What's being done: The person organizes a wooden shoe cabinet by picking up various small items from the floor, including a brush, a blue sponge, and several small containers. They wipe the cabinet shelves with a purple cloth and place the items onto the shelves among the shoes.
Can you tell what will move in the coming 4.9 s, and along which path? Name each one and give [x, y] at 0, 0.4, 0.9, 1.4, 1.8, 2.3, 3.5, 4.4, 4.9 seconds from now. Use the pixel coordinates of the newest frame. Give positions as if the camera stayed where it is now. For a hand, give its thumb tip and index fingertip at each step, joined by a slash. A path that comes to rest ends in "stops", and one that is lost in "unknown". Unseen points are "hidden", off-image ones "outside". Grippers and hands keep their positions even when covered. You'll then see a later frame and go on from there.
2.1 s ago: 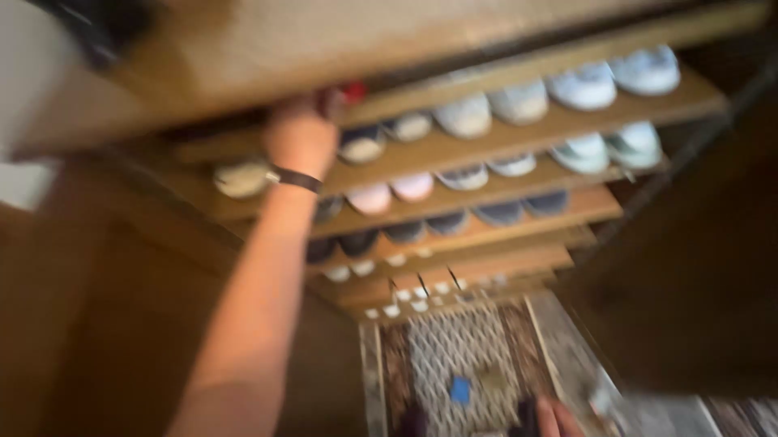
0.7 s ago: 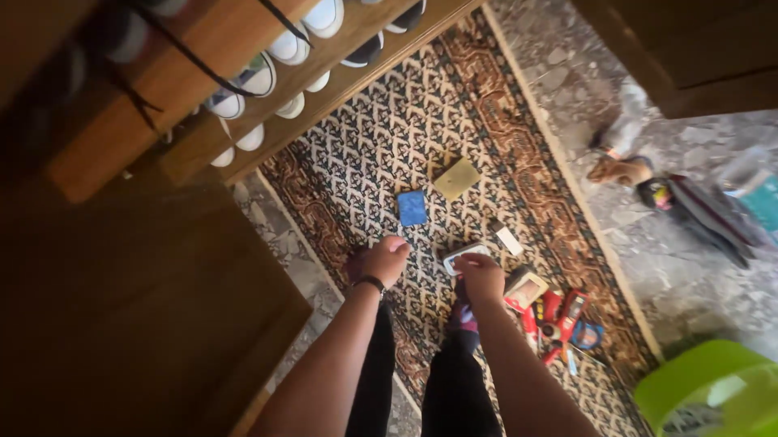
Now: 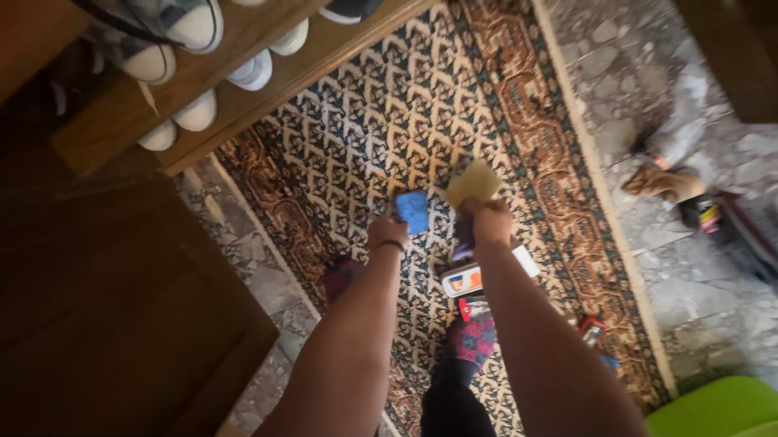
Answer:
purple cloth: [464, 234] outside hidden hidden hidden hidden hidden hidden hidden
left hand: [408, 224]/[396, 227] [390, 340]/[379, 317] unknown
right hand: [470, 203]/[475, 201] [507, 381]/[517, 364] unknown

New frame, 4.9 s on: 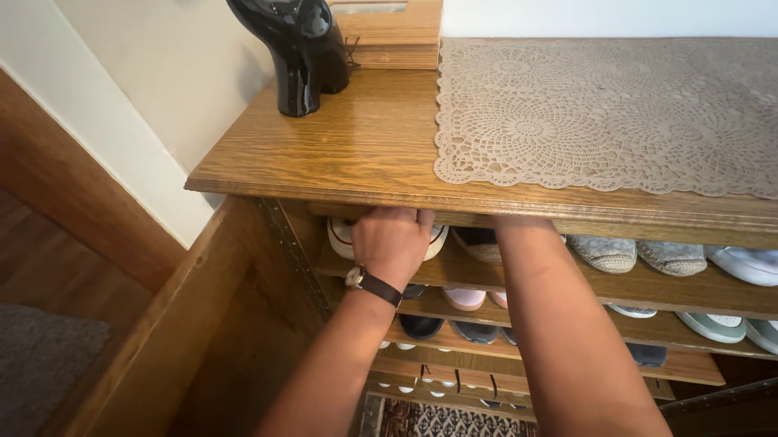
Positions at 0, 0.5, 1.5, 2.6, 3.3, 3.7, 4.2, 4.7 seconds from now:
left hand: [428, 203]/[415, 216] [422, 208]/[409, 213] outside outside outside outside outside outside
right hand: [466, 177]/[472, 157] [476, 201]/[480, 177] outside outside outside outside outside outside

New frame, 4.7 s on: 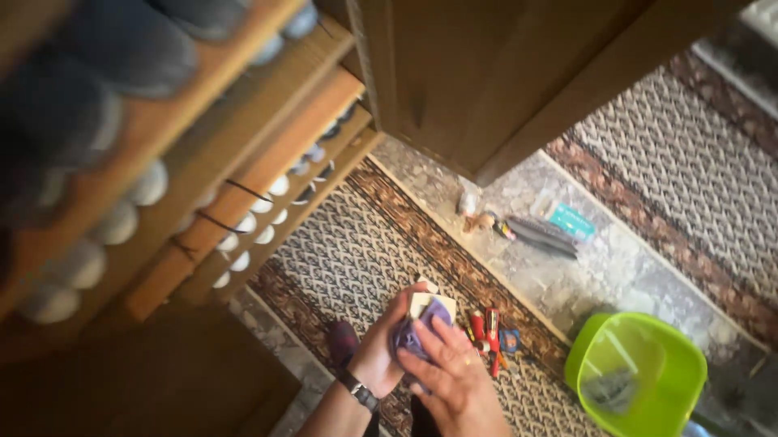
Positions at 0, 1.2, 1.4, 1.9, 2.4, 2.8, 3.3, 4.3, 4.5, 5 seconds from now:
purple cloth: [421, 331] [19, 282] hidden hidden outside [124, 226] [430, 287] [408, 391] [424, 381] [426, 375]
left hand: [398, 298]/[424, 290] outside outside unknown
right hand: [417, 395]/[403, 355] outside unknown

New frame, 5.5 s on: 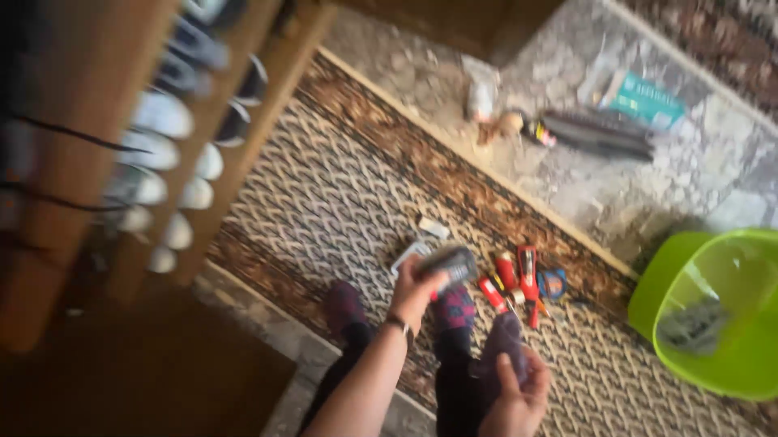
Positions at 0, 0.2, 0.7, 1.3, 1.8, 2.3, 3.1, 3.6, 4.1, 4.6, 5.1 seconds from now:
purple cloth: [502, 352] [528, 327] [555, 430] hidden hidden hidden hidden hidden outside [432, 347] [458, 309]
black and red shoe-shine box: [445, 268] [458, 338] hidden hidden hidden hidden hidden hidden hidden hidden hidden
white and orange Silver shoe-shine container: [408, 256] [408, 256] [408, 256] [408, 256] [408, 256] [408, 256] [408, 256] [408, 256] [408, 256] [408, 256] [432, 218]
left hand: [443, 276]/[425, 256] [450, 329]/[432, 277] outside unknown
right hand: [502, 355]/[521, 347] [515, 362]/[540, 325] outside unknown

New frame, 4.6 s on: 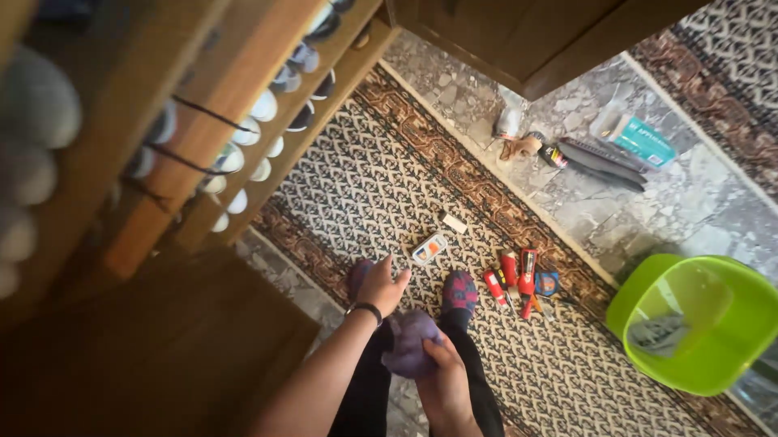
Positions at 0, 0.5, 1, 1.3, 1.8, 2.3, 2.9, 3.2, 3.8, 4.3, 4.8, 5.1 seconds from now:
purple cloth: [411, 342] [439, 316] [440, 326] [468, 305] [432, 316] [337, 123] [67, 341] hidden hidden hidden hidden hidden
white and orange Silver shoe-shine container: [429, 249] [425, 233] [426, 241] [436, 241] [443, 261] [395, 275] hidden hidden hidden hidden hidden hidden
left hand: [407, 269]/[389, 255] [423, 242]/[412, 232] [425, 242]/[416, 233] [440, 247]/[434, 234] [366, 248]/[443, 242] [325, 292]/[374, 221] unknown
right hand: [427, 341]/[418, 320] [449, 320]/[455, 309] [455, 326]/[460, 315] [479, 308]/[490, 291] [414, 374]/[405, 353] [380, 204]/[333, 109] [78, 305]/[5, 236] unknown

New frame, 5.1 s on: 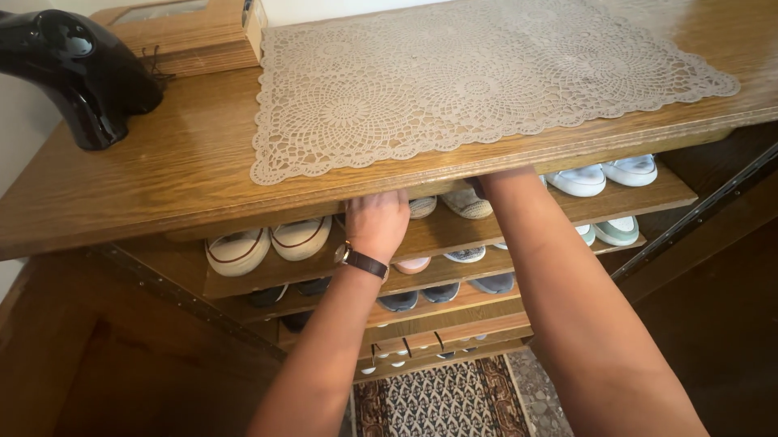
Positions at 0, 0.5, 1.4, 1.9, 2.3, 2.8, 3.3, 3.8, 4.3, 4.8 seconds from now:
purple cloth: [477, 187] [503, 216] outside outside outside outside outside outside [573, 424] [568, 302]
small white box: outside outside outside outside outside outside outside outside [584, 389] [560, 258]
left hand: [402, 189]/[394, 187] [400, 186]/[392, 188] outside outside outside outside outside outside [542, 385]/[526, 358] [542, 283]/[522, 244]
right hand: [455, 147]/[456, 119] [529, 200]/[532, 190] outside outside outside outside outside outside [595, 413]/[587, 404] [565, 276]/[574, 248]

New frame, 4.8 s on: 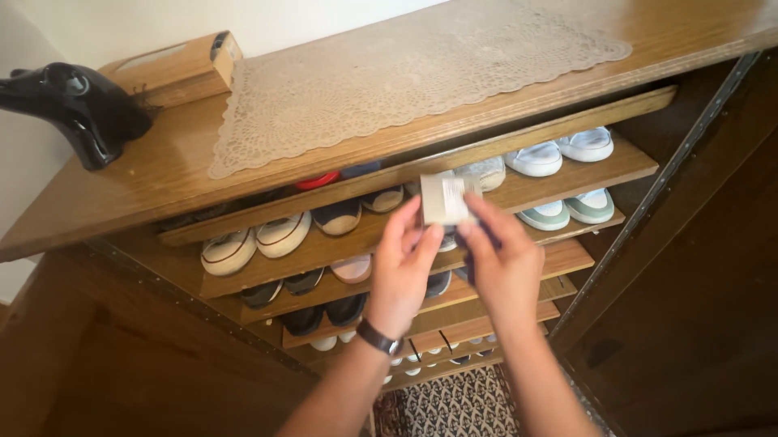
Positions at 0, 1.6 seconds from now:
purple cloth: [472, 252] [503, 287]
left hand: [438, 230]/[422, 198] [383, 192]/[361, 173]
right hand: [465, 226]/[472, 196] [492, 266]/[502, 244]

